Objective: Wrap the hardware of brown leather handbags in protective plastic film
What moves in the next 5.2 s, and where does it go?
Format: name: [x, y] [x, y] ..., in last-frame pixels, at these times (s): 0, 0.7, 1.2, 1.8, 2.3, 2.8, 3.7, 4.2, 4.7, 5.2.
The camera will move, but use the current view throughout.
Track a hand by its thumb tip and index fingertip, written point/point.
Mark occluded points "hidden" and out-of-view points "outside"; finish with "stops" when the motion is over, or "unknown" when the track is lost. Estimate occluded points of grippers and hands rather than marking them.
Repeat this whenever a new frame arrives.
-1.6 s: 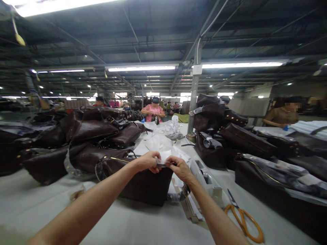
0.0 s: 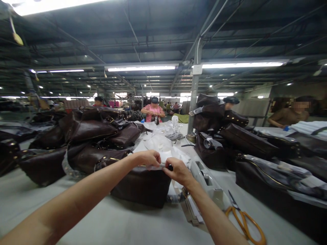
brown leather handbag: [138, 184] [138, 186] [137, 187] [134, 185] [127, 182] [123, 182] [126, 179] [126, 178] [129, 180] [129, 182]
narrow plastic film strip: [159, 166] [163, 165] [155, 171] [154, 181] [159, 187] [160, 180] [163, 175] [164, 173] [165, 175] [166, 176]
left hand: [158, 167]/[160, 165] [158, 165]/[158, 168] [165, 167]/[164, 178] [166, 173]/[164, 178] [165, 183]/[166, 180] [163, 179]/[163, 183] [164, 173]/[164, 181] [165, 173]/[166, 179] [164, 177]/[169, 181] [165, 181]/[169, 176]
right hand: [165, 168]/[166, 169] [166, 166]/[164, 169] [165, 170]/[163, 174] [165, 174]/[163, 179] [172, 182]/[170, 169] [168, 184]/[166, 173] [205, 173]/[208, 173] [216, 200]/[222, 209] [167, 175]/[167, 178] [168, 176]/[169, 178]

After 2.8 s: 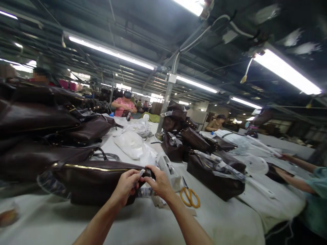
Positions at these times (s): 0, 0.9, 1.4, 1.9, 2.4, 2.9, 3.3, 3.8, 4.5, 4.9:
brown leather handbag: [97, 184] [102, 179] [100, 178] [104, 180] [102, 182] [100, 181] [103, 182] [105, 183] [106, 184] [108, 183]
narrow plastic film strip: [140, 175] [143, 168] [142, 167] [141, 169] [141, 170] [141, 171] [141, 167] [140, 165] [143, 170] [145, 173]
left hand: [144, 174]/[142, 177] [145, 168]/[142, 176] [144, 168]/[144, 174] [143, 172]/[147, 175] [143, 175]/[146, 170] [143, 170]/[142, 174] [145, 165]/[138, 170] unknown
right hand: [146, 178]/[145, 168] [171, 165]/[173, 166] [178, 185]/[181, 191] [145, 170]/[146, 173] [146, 171]/[148, 173] [147, 176]/[149, 173] [145, 170]/[147, 169] [146, 167]/[143, 160] [142, 165]/[143, 167] [148, 169]/[144, 168]

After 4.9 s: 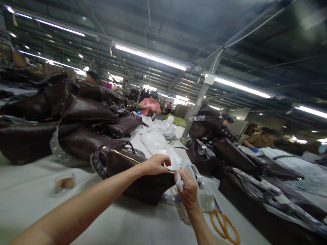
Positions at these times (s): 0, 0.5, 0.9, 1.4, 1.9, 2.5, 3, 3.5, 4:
brown leather handbag: [138, 178] [135, 177] [135, 176] [135, 177] [137, 179] [137, 178] [139, 176] [133, 197] [132, 206]
narrow plastic film strip: [178, 181] [175, 181] [178, 181] [175, 183] [180, 217] stops
left hand: [166, 171]/[169, 167] [172, 171]/[173, 172] [173, 170]/[175, 171] [170, 173]/[175, 176] [148, 164]/[152, 165] [107, 148]/[105, 157] [110, 143]/[109, 148] [97, 147]/[104, 155] [94, 162]/[104, 154]
right hand: [178, 175]/[174, 173] [178, 177]/[173, 172] [179, 177]/[175, 176] [177, 175]/[176, 176] [181, 179]/[181, 168] [186, 178]/[181, 187] [190, 168]/[181, 169] [181, 180]/[174, 182] [180, 190]/[177, 183]

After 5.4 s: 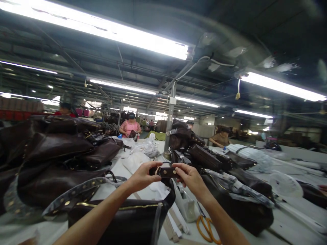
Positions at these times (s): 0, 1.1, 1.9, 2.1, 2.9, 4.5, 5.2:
brown leather handbag: [123, 223] [120, 228] [118, 226] [118, 226] [117, 228] [113, 238] [110, 229]
left hand: [161, 180]/[164, 166] [160, 179]/[164, 169] [151, 163]/[150, 168] [148, 160]/[146, 168] [150, 158]/[146, 166] [94, 190]/[88, 199] [151, 230]/[160, 203]
right hand: [176, 169]/[172, 166] [175, 167]/[176, 171] [155, 173]/[156, 180] [153, 173]/[156, 179] [151, 176]/[149, 179] [196, 238]/[196, 239] [190, 236]/[185, 226]

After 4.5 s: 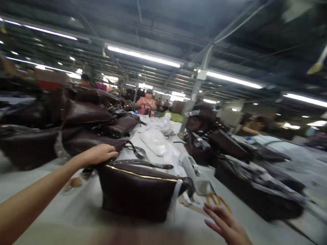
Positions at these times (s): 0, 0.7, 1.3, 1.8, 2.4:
brown leather handbag: [138, 192] [136, 185] [151, 181] [153, 176] [141, 192]
left hand: [121, 154]/[116, 160] [171, 195]/[180, 176] [242, 187]/[235, 190] [232, 174]/[230, 169] [167, 158]/[171, 161]
right hand: [214, 211]/[212, 211] [208, 208]/[202, 199] [239, 193]/[231, 170] [230, 177]/[217, 160] [180, 168]/[171, 152]

